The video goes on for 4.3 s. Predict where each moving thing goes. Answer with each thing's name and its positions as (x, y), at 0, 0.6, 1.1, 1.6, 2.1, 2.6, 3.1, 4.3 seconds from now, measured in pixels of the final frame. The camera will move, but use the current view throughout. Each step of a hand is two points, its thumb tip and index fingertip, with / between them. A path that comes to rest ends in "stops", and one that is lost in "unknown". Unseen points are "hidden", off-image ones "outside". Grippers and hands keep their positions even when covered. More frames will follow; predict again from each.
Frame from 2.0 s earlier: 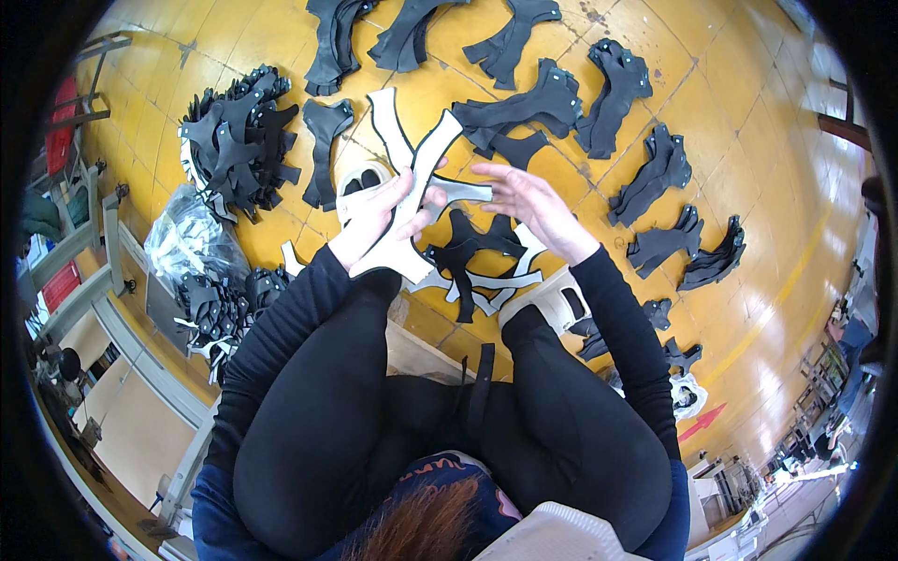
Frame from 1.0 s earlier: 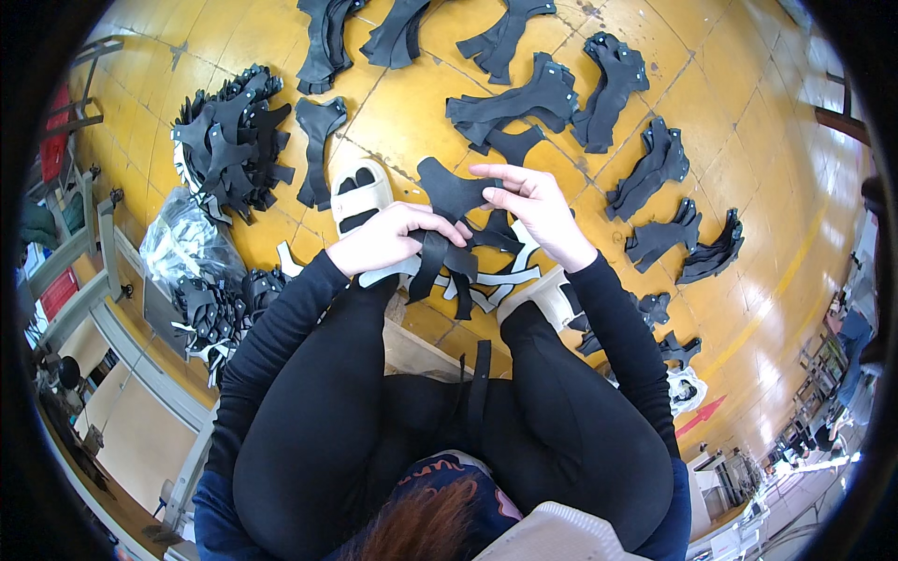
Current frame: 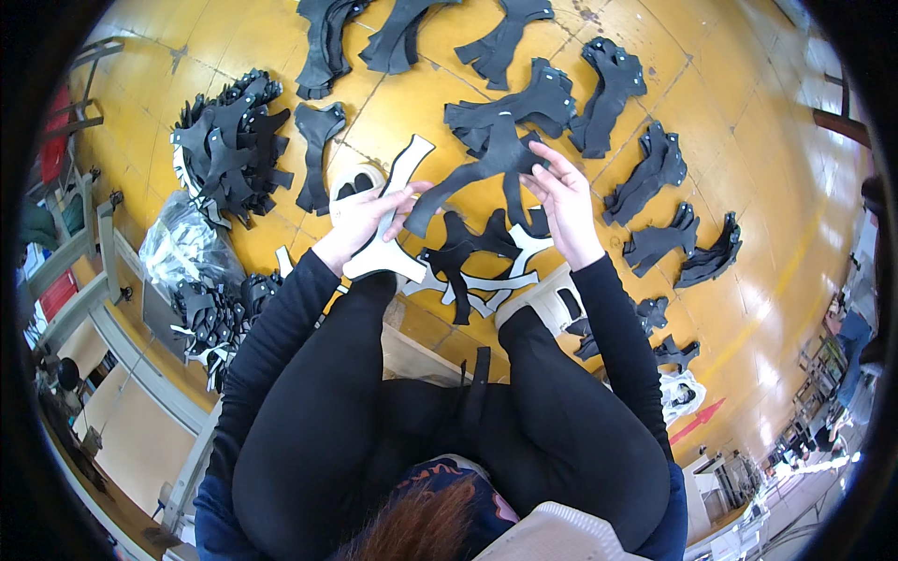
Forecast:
long black Y-shaped shoe piece: (494, 157) (514, 158) stops
black Y-shaped shoe piece with white backing: (386, 229) (298, 139) (291, 86) (428, 181) (346, 143) (328, 21) stops
short black Y-shaped shoe piece: (525, 217) (547, 220) stops
long black Y-shaped shoe piece: hidden hidden hidden hidden (493, 238) (578, 292) (582, 278) (585, 282)
left hand: (410, 191)/(428, 187) (317, 101)/(318, 92) (296, 70)/(288, 64) (406, 164)/(413, 168) (366, 152)/(372, 153) (334, 36)/(309, 37) (324, 38)/(301, 37) (395, 27)/(395, 20)
right hand: (537, 168)/(530, 145) (554, 209)/(553, 189) (585, 213)/(581, 200) (481, 237)/(492, 188) (529, 254)/(533, 251) (595, 310)/(596, 302) (596, 293)/(595, 294) (600, 289)/(591, 290)

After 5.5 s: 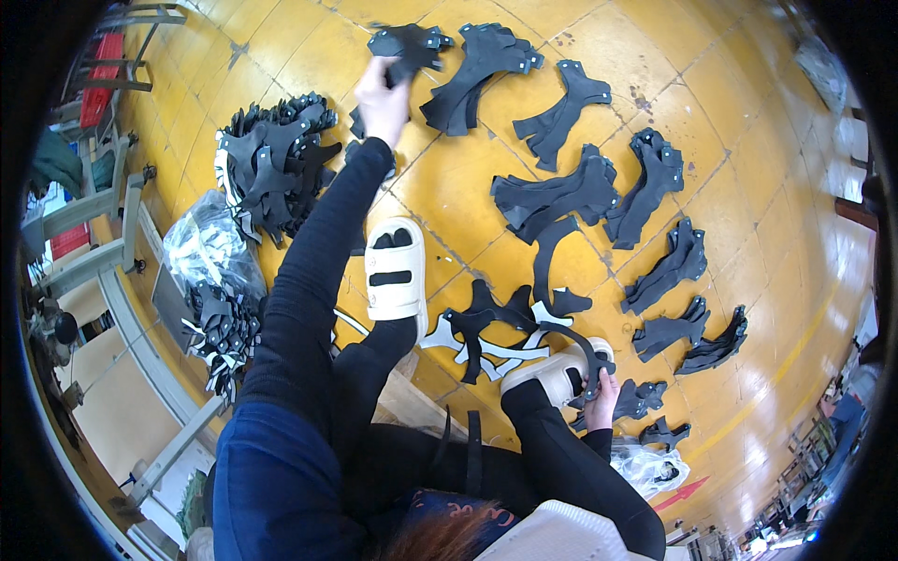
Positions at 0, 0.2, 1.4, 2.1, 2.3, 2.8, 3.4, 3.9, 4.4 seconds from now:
long black Y-shaped shoe piece: (549, 240) (549, 240) (549, 240) (549, 240) (549, 240) (550, 230) (576, 261) stops
black Y-shaped shoe piece with white backing: (408, 56) (535, 108) (604, 193) (604, 193) hidden hidden hidden hidden hidden
short black Y-shaped shoe piece: (568, 302) (568, 302) (568, 302) (568, 302) (568, 302) (566, 302) (568, 323) (597, 321) (609, 322)
long black Y-shaped shoe piece: (593, 359) (596, 360) (571, 336) (572, 192) (563, 183) (568, 178) stops
Y-shaped shoe piece with white backing: (544, 317) (544, 317) (544, 317) (544, 317) (544, 317) (544, 317) (544, 317) (539, 344) (540, 332)
left hand: (409, 73)/(398, 64) (510, 129)/(499, 112) (554, 242)/(569, 218) (558, 205)/(560, 197) (541, 181)/(548, 163) (539, 281)/(553, 260) (545, 294)/(560, 287) (532, 319)/(538, 321) (542, 308)/(548, 314)
right hand: (605, 369)/(598, 367) (606, 369)/(599, 368) (581, 354)/(581, 337) (591, 340)/(589, 329) (578, 340)/(575, 331) (575, 321)/(578, 300) (577, 328)/(579, 323) (614, 324)/(610, 314) (626, 324)/(624, 314)

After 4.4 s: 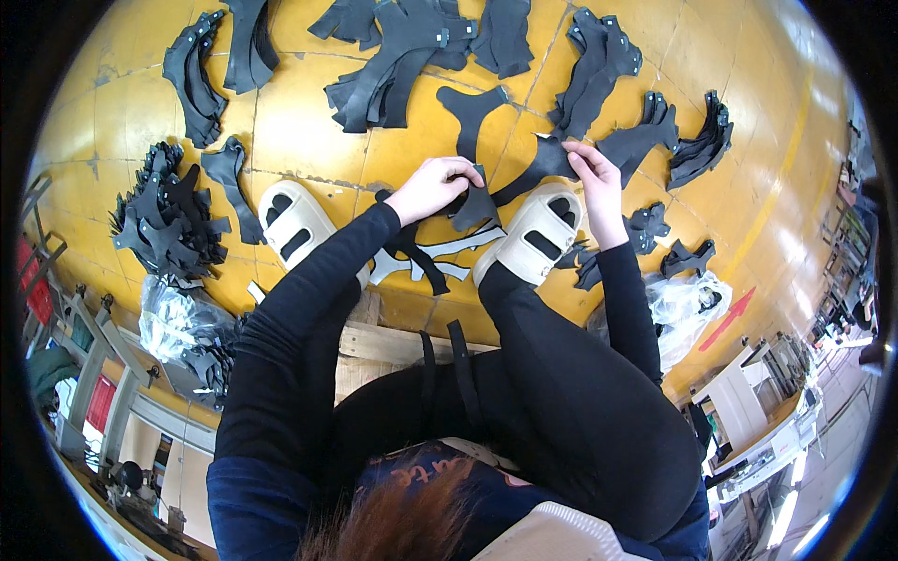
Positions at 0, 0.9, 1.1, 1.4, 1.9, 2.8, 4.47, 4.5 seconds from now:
short black Y-shaped shoe piece: (546, 163) (545, 167) (575, 149) (653, 141) stops
Y-shaped shoe piece with white backing: (477, 209) (506, 176) (498, 161) stops
black Y-shaped shoe piece: (442, 197) (442, 197) (442, 197) (442, 197) (451, 198) (438, 195) (467, 185) (467, 183)
left hand: (464, 184)/(475, 186) (509, 146)/(516, 143) (501, 143)/(507, 140) (461, 180)/(463, 171) (441, 202)/(459, 191) (424, 196)/(431, 180) (465, 175)/(466, 167) (467, 172)/(465, 164)
right hand: (571, 155)/(564, 146) (558, 168)/(561, 147) (597, 152)/(594, 135) (670, 151)/(675, 140) (523, 168)/(519, 150) (499, 188)/(494, 186) (491, 195)/(500, 189) (493, 192)/(501, 187)

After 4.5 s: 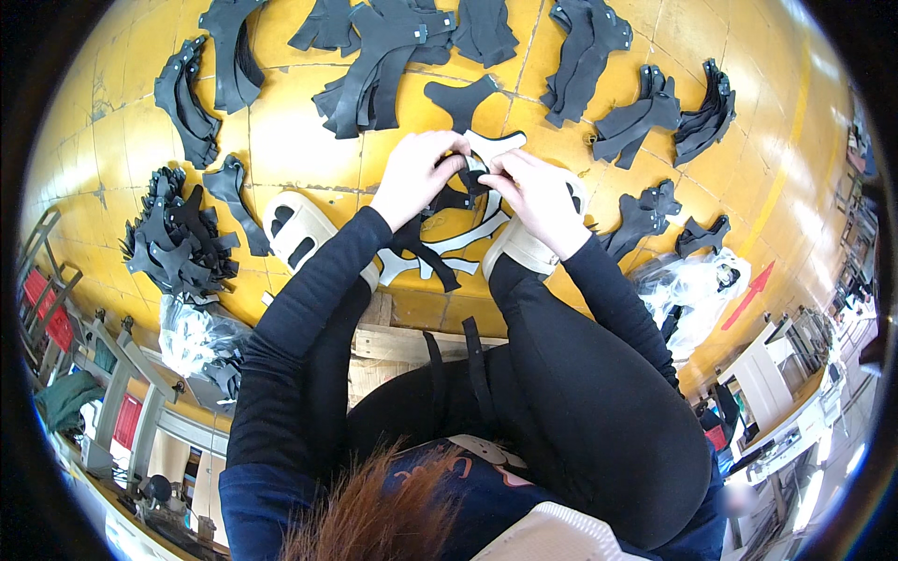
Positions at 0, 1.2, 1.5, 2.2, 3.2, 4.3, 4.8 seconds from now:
black Y-shaped shoe piece: (469, 174) (484, 156) (483, 162) (487, 81) outside (232, 15) (232, 15)
left hand: (463, 163)/(460, 154) (470, 161)/(464, 151) (464, 161)/(458, 151) (505, 150)/(514, 139) (282, 44)/(278, 27) (426, 157)/(425, 148) (465, 181)/(459, 172)
right hand: (490, 180)/(499, 174) (516, 175)/(528, 169) (515, 182)/(496, 161) (520, 177)/(511, 115) (537, 191)/(527, 170) (493, 187)/(482, 170) (480, 202)/(478, 192)

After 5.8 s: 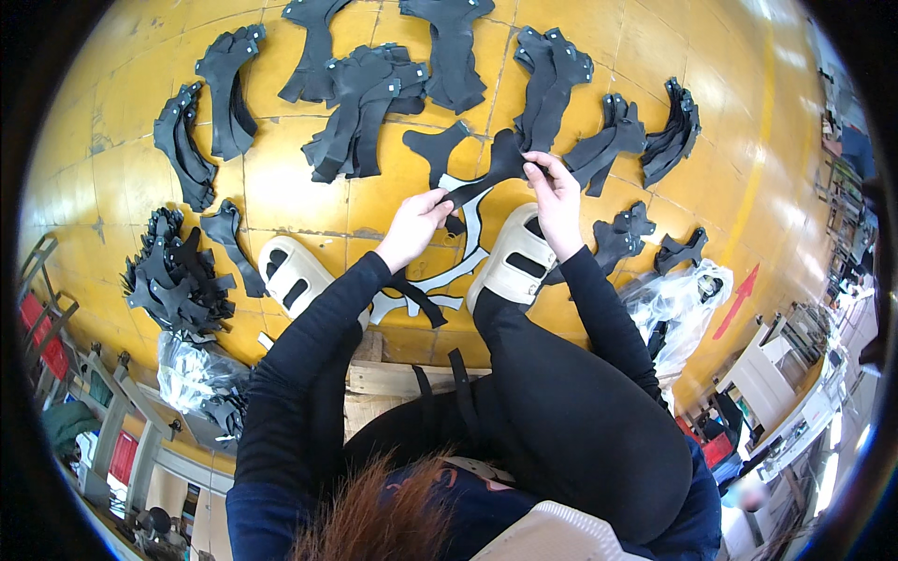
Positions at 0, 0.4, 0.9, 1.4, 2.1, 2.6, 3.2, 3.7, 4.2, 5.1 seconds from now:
black Y-shaped shoe piece: (502, 164) (421, 114) (194, 108) (248, 77) (537, 171) (550, 176) (558, 161) (459, 18) (450, 10) (450, 10)
left hand: (448, 205)/(450, 215) (404, 143)/(408, 151) (196, 126)/(206, 120) (247, 107)/(249, 99) (488, 229)/(492, 219) (513, 265)/(514, 257) (530, 303)/(518, 308) (527, 300)/(518, 302) (530, 298)/(522, 302) (521, 293)/(511, 302)
right hand: (527, 168)/(525, 157) (529, 181)/(530, 164) (511, 203)/(508, 188) (507, 202)/(505, 193) (511, 204)/(508, 179) (525, 207)/(524, 180) (544, 172)/(546, 145) (469, 54)/(457, 30) (464, 72)/(460, 50) (479, 211)/(479, 208)

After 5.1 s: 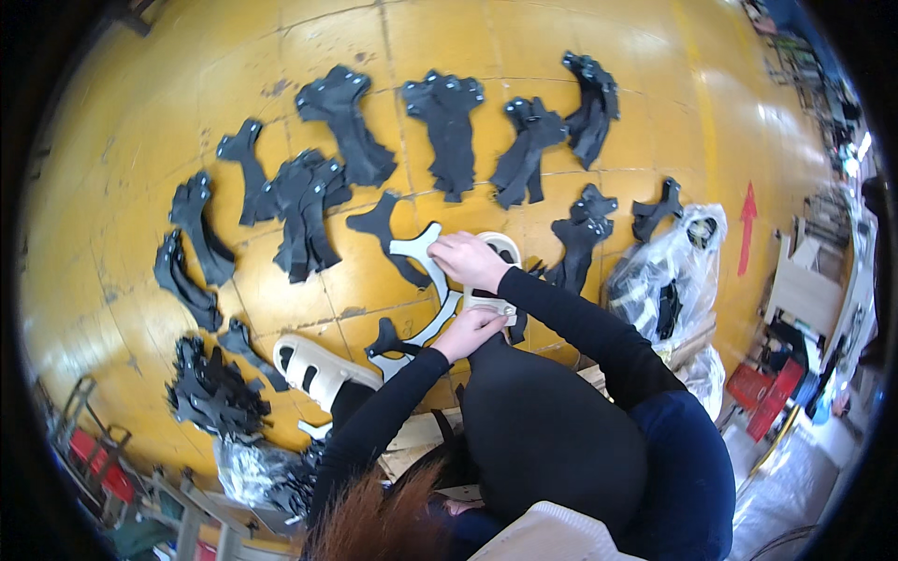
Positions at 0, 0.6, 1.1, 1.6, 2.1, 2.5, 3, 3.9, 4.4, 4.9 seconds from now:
thin stack of black shoe pieces: (250, 168) (250, 168) (250, 168) (250, 168) (250, 168) (256, 158) (237, 166) (594, 272) (570, 264) (570, 264)
left hand: (504, 318)/(499, 329) (496, 316)/(492, 336) (479, 309)/(477, 329) (483, 305)/(484, 327) (333, 208)/(334, 206) (267, 162)/(242, 175) (248, 179)/(229, 177) (435, 283)/(431, 272) (403, 347)/(382, 372) (408, 343)/(408, 347)
right hand: (439, 260)/(439, 257) (433, 252)/(429, 247) (423, 246)/(421, 242) (430, 245)/(427, 240) (443, 240)/(443, 236) (451, 247)/(448, 244) (442, 252)/(439, 248) (602, 267)/(603, 261) (436, 307)/(421, 297) (428, 335)/(423, 333)

